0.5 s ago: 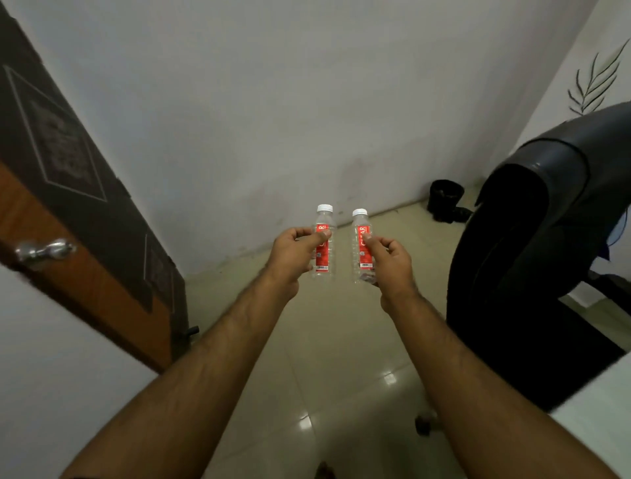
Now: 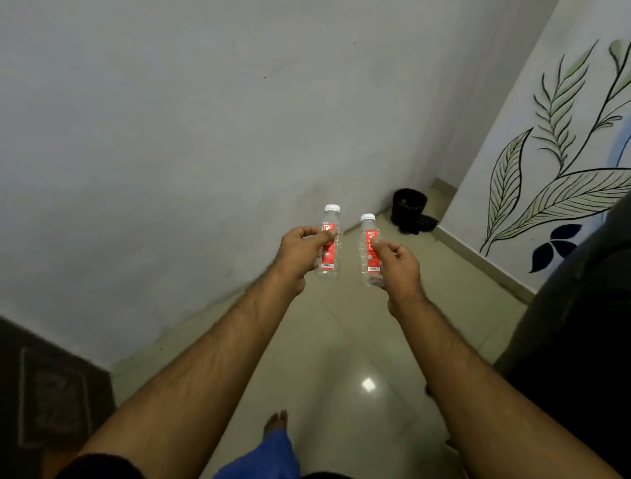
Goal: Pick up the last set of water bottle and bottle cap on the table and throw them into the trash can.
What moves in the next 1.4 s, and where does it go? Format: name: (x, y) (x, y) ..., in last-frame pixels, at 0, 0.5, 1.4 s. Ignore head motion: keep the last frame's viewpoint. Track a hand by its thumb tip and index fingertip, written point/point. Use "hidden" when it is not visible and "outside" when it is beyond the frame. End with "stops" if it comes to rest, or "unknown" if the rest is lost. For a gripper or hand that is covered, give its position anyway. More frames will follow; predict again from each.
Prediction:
clear plastic bottle with red label and white cap: (329, 241) (378, 159) (418, 138)
clear plastic bottle with red label and white cap: (372, 251) (397, 169) (426, 144)
left hand: (338, 226)/(329, 230) (382, 150)/(378, 156) (421, 139)/(421, 135)
right hand: (373, 237)/(375, 241) (400, 162)/(400, 169) (427, 142)/(429, 143)

